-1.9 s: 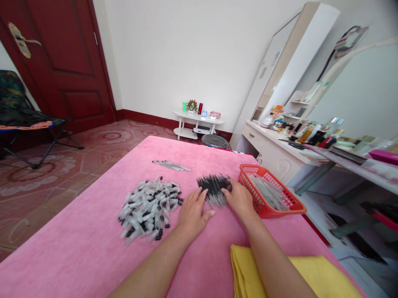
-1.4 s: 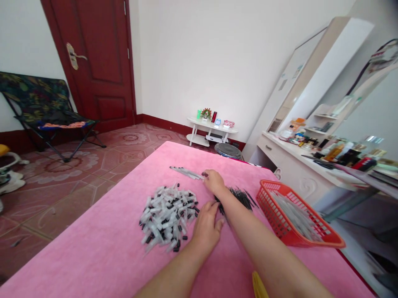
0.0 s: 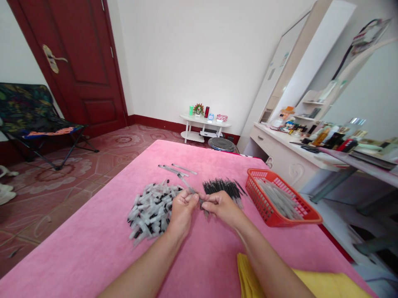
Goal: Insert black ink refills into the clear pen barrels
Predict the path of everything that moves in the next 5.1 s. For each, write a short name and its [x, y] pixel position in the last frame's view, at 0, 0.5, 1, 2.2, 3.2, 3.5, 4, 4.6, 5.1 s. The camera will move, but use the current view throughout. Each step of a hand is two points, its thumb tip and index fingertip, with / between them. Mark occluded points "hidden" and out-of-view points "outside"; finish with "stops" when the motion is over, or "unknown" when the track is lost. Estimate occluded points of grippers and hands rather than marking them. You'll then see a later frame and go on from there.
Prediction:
clear pen barrel: [190, 188] [185, 186] [187, 183] [172, 176] [192, 189] [189, 187] stops
black ink refill: hidden hidden [207, 197] [205, 200] [213, 190] [210, 192] [208, 194] [206, 195] [205, 192]
left hand: [200, 195]/[199, 194] [198, 192]/[196, 191] [198, 190]/[196, 188] [188, 179]/[185, 180] [205, 191]/[206, 185] [196, 187]/[197, 187] [196, 188]/[195, 188] stops
right hand: [201, 205]/[203, 213] [203, 199]/[203, 198] [201, 198]/[202, 203] [205, 202]/[203, 202] [215, 184]/[213, 189] [213, 185]/[210, 197] [208, 192]/[208, 197] [206, 194]/[207, 197] [205, 195]/[206, 194]

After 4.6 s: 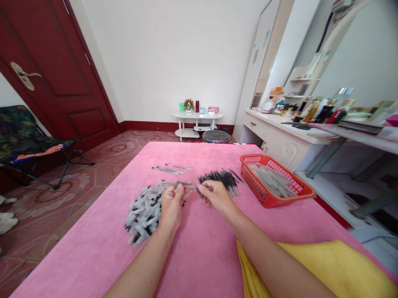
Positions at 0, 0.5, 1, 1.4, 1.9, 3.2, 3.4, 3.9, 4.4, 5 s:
clear pen barrel: [178, 185] [177, 184] [177, 185] [177, 185] [177, 184] [177, 183] [205, 196] [255, 165] hidden hidden
black ink refill: [198, 189] [197, 187] [199, 188] [200, 188] [197, 190] [230, 185] hidden hidden hidden hidden
left hand: [184, 184]/[185, 184] [184, 184]/[185, 184] [184, 185]/[186, 184] [184, 184]/[186, 183] [181, 183]/[183, 183] [181, 183]/[184, 182] [208, 197]/[212, 200] [203, 194]/[206, 199] [203, 193]/[205, 199] [198, 191]/[203, 199]
right hand: [198, 188]/[200, 191] [197, 189]/[199, 188] [198, 189]/[199, 192] [199, 191]/[197, 191] [196, 187]/[196, 199] [234, 188]/[236, 190] [218, 184]/[222, 188] [250, 156]/[249, 153] [217, 173]/[214, 171] [187, 169]/[188, 168]

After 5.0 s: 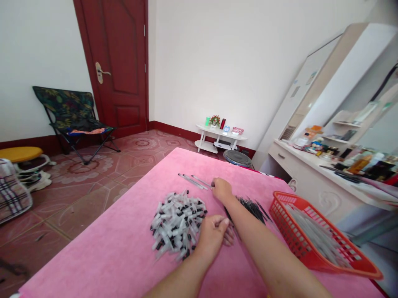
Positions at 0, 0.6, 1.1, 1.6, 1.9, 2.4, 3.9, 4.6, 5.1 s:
clear pen barrel: [203, 182] [227, 201] [221, 217] [217, 213] [218, 218] [218, 215] [207, 217] stops
left hand: [232, 218]/[233, 228] [233, 227]/[234, 226] [230, 231]/[232, 227] [230, 226]/[228, 222] [228, 228]/[226, 223] [221, 215]/[220, 211] [217, 215]/[216, 215] [219, 219]/[216, 214] [219, 218]/[216, 214]
right hand: [213, 187]/[213, 186] [238, 217]/[234, 215] [226, 242]/[225, 249] [223, 234]/[223, 238] [222, 238]/[226, 252] [214, 241]/[212, 234] [232, 236]/[229, 234] [231, 233]/[229, 231] [230, 233]/[228, 231]

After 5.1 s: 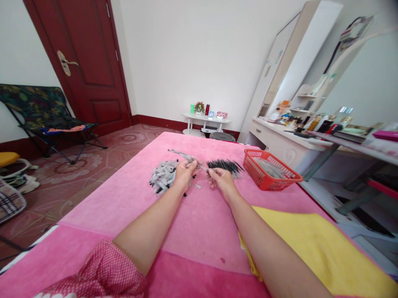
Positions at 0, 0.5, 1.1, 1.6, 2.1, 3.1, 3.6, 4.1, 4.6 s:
clear pen barrel: [192, 161] [193, 162] [193, 163] [191, 162] [178, 153] [267, 146] hidden hidden hidden
clear pen barrel: [181, 153] [181, 153] [181, 153] [181, 153] [181, 153] [181, 153] [181, 153] [180, 151] [207, 147]
clear pen barrel: [177, 153] [177, 153] [177, 153] [177, 153] [177, 153] [177, 153] [177, 153] [180, 154] [197, 167]
black ink refill: [208, 171] [206, 171] [205, 172] [203, 173] [219, 165] hidden hidden hidden hidden
left hand: [199, 161]/[198, 162] [200, 161]/[199, 162] [201, 161]/[200, 163] [195, 158]/[193, 162] [182, 151]/[183, 155] [216, 181]/[218, 185] [214, 181]/[219, 183] unknown
right hand: [208, 171]/[208, 173] [207, 172]/[208, 175] [206, 176]/[208, 179] [202, 181]/[203, 177] [226, 174]/[226, 176] [264, 142]/[265, 144] [200, 150]/[199, 150] [186, 158]/[186, 156] [207, 156]/[207, 161]

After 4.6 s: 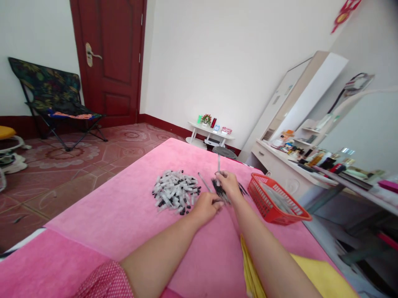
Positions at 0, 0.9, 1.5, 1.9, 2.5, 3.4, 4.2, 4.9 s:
clear pen barrel: [219, 166] [211, 177] [197, 167] [208, 185] [209, 175] [204, 175] stops
clear pen barrel: [205, 185] [211, 185] [216, 186] stops
left hand: [222, 204]/[223, 208] [211, 178]/[210, 179] [202, 170]/[199, 169] [216, 188]/[213, 185] [214, 180]/[215, 175] [209, 178]/[208, 176] stops
right hand: [216, 175]/[214, 179] [215, 185]/[210, 193] [206, 196]/[208, 193] [229, 177]/[223, 181] [222, 180]/[220, 182] [217, 184]/[215, 190] [215, 186]/[215, 190] [214, 187]/[215, 191]

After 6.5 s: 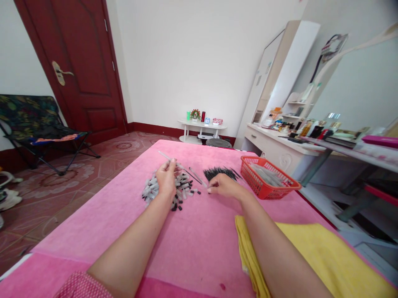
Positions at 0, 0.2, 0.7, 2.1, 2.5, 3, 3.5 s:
clear pen barrel: [172, 161] [175, 161] [211, 183] hidden hidden hidden hidden
black ink refill: [199, 181] [223, 179] hidden hidden hidden hidden hidden
folded yellow cloth: [297, 258] [297, 258] [297, 258] [297, 258] [297, 258] [312, 269] outside
left hand: [177, 160]/[178, 162] [178, 160]/[180, 161] [215, 183]/[216, 188] [201, 176]/[202, 181] [239, 214]/[238, 204] [262, 230]/[258, 230] [258, 261]/[248, 259]
right hand: [210, 190]/[212, 194] [228, 185]/[231, 190] [212, 175]/[214, 182] [206, 184]/[202, 180] [259, 211]/[254, 207] [323, 235]/[336, 244] [320, 250]/[320, 249]

